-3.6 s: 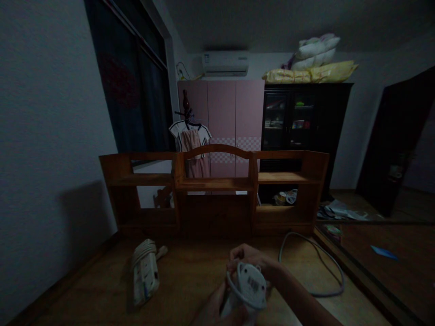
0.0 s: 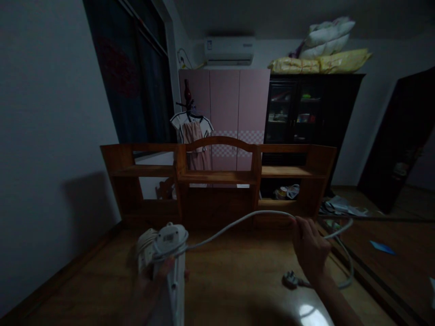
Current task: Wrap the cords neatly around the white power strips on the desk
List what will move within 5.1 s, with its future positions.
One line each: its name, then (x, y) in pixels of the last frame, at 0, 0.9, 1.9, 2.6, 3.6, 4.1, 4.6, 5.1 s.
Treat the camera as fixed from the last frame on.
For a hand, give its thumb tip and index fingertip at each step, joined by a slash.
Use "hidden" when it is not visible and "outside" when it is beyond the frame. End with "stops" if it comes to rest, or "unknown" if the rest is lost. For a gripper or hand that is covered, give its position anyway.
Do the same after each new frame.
white power strip with grey cord: (169, 276) (219, 280) (228, 274) (220, 273) (213, 273) (248, 314) (231, 267) (202, 250)
left hand: (177, 251)/(181, 257) (229, 263)/(223, 260) (235, 290)/(208, 252) (227, 275)/(212, 256) (215, 282)/(211, 248) unknown
right hand: (291, 225)/(292, 222) (229, 267)/(239, 227) (226, 261)/(231, 239) (234, 260)/(239, 258) (242, 263)/(235, 266) (248, 284)/(242, 279) unknown

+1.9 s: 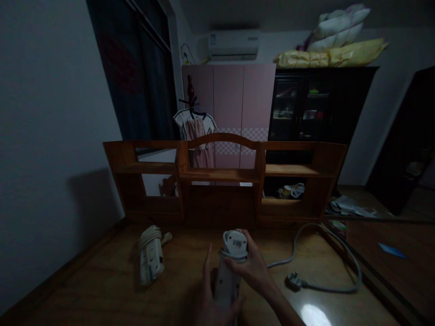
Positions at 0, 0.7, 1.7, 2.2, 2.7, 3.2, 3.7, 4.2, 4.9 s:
white power strip with grey cord: (229, 274) (221, 273) (213, 273) (249, 319) (232, 268) (202, 249) (219, 260) (262, 312) (243, 280)
left hand: (236, 291)/(210, 251) (228, 276)/(213, 255) (216, 282)/(213, 247) unknown
right hand: (227, 261)/(233, 239) (235, 261)/(241, 258) (244, 265)/(236, 266) (250, 288)/(244, 282) unknown

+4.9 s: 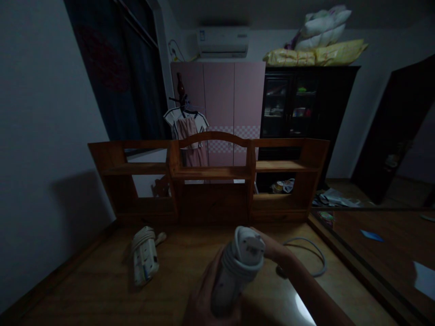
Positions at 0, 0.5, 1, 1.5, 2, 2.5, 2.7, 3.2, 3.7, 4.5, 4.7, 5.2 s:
white power strip with grey cord: (235, 270) (212, 255) (209, 252) (235, 286) (249, 295) (227, 255) (211, 240) (215, 243) (217, 244) (220, 241) (221, 241) (229, 246)
left hand: (234, 294)/(221, 249) (218, 255)/(202, 237) (213, 256)/(200, 232) (233, 308)/(228, 256) (227, 308)/(226, 262) (228, 281)/(217, 243) (217, 242)/(209, 229) (219, 245)/(212, 233) (218, 250)/(209, 233) (217, 253)/(212, 231) (218, 253)/(213, 232) (221, 257)/(224, 237)

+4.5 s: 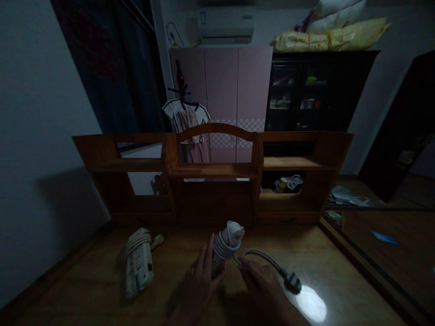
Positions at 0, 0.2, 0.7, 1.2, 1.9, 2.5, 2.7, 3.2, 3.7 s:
white power strip with grey cord: (222, 251) (224, 251) (232, 257) (234, 258) (234, 260) (232, 266) stops
left hand: (219, 264)/(213, 239) (220, 265)/(215, 240) (223, 271)/(226, 248) (221, 271)/(227, 252) (218, 273)/(229, 258) (218, 280)/(235, 271) (217, 276)/(237, 268) (219, 278)/(238, 268) (222, 281)/(238, 269)
right hand: (244, 272)/(237, 263) (244, 272)/(238, 268) (241, 272)/(245, 272) (243, 273)/(246, 273) (246, 273)/(248, 271) (245, 278)/(248, 273) (239, 288)/(246, 272) (241, 283)/(246, 277) (242, 283)/(244, 279)

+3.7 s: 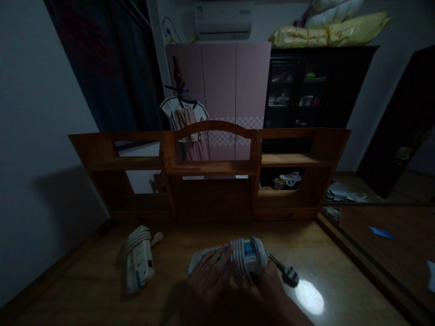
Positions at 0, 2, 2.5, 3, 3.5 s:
white power strip with grey cord: (231, 260) outside outside outside (249, 297)
left hand: (221, 275)/(237, 263) outside/(270, 315) outside/(268, 305) unknown
right hand: (241, 276)/(243, 273) (258, 247)/(250, 241) (240, 251)/(235, 247) (248, 252)/(245, 249) unknown

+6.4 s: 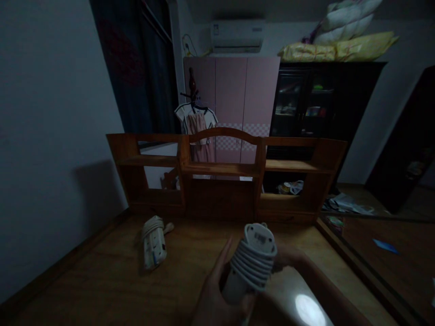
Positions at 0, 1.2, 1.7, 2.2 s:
white power strip with grey cord: (247, 267) (236, 273) (232, 276) (218, 274)
left hand: (254, 294)/(232, 240) (233, 263)/(229, 250) (230, 267)/(235, 264) (208, 255)/(231, 254)
right hand: (253, 265)/(261, 271) (245, 279)/(256, 297) (249, 282)/(252, 293) (274, 322)/(263, 275)

